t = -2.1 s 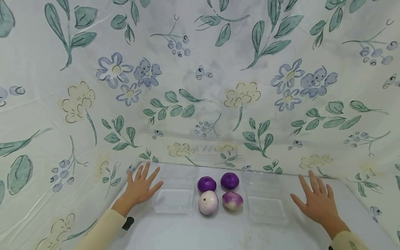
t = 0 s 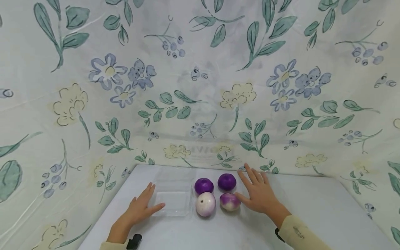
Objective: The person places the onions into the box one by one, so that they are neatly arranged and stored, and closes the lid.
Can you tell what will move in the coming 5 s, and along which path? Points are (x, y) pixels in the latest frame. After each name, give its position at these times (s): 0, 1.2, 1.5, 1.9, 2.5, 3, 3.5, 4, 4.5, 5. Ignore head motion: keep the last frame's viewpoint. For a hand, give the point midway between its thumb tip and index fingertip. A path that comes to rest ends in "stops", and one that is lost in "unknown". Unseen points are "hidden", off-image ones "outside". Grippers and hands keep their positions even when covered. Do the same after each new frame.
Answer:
pale white-pink onion: (206, 204) (206, 204) (206, 204) (206, 204) (206, 204) (202, 207) (201, 209) (201, 209) (200, 202) (195, 197)
right hand: (226, 182) (208, 187) (199, 190) (190, 194) (186, 199) (184, 208) (184, 210) (184, 209) (183, 202) (178, 197)

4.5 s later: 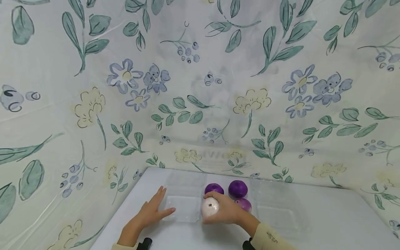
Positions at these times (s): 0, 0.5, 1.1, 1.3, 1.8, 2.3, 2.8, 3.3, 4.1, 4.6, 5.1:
pale white-pink onion: (211, 208) (206, 203) (200, 192) (194, 191) (184, 192) (177, 194) (176, 197) stops
right hand: (194, 207) (189, 202) (183, 191) (179, 189) (170, 188) (164, 191) (162, 194) stops

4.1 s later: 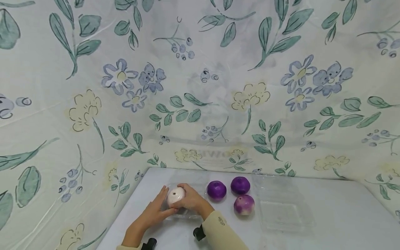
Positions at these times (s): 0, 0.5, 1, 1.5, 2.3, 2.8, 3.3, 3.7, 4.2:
right hand: (165, 194) (165, 195) (164, 196) (165, 195) (165, 188) (177, 184) (190, 180) (197, 180) (203, 180)

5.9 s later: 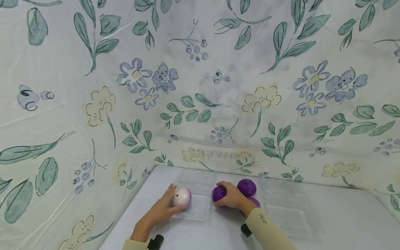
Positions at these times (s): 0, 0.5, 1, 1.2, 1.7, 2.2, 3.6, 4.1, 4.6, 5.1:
dark purple onion: (220, 195) (220, 196) (222, 192) (223, 190) (222, 187) (216, 185) (201, 193) (199, 195) (199, 197) (199, 199)
right hand: (205, 193) (205, 195) (207, 192) (208, 190) (207, 187) (201, 185) (188, 191) (187, 193) (186, 196) (185, 198)

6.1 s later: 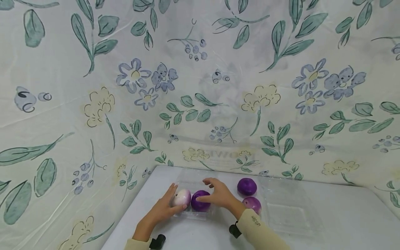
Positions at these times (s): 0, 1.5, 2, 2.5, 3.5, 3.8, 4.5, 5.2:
right hand: (190, 188) (206, 179) (204, 179) (204, 180) (205, 184) (207, 186) (205, 187) (206, 199)

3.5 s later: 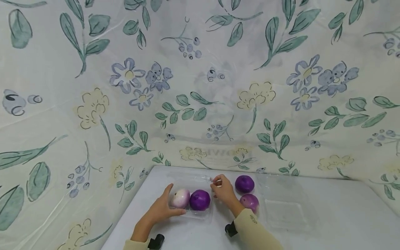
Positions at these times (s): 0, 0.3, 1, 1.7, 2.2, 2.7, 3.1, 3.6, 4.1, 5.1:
pale white-pink onion: (181, 199) (181, 199) (181, 199) (181, 199) (181, 199) (187, 195) (188, 195) stops
dark purple onion: (199, 200) (199, 200) (199, 200) (199, 200) (199, 200) (205, 197) (206, 196) (206, 197) (208, 196) (210, 196)
clear plastic box with hinged lid: (191, 200) (191, 199) (191, 197) (194, 197) (195, 196) (196, 196) (197, 195) (197, 195) stops
right hand: (202, 182) (204, 184) (203, 186) (204, 198) (204, 198) (204, 198) (205, 198) (205, 199) (207, 198) (211, 190)

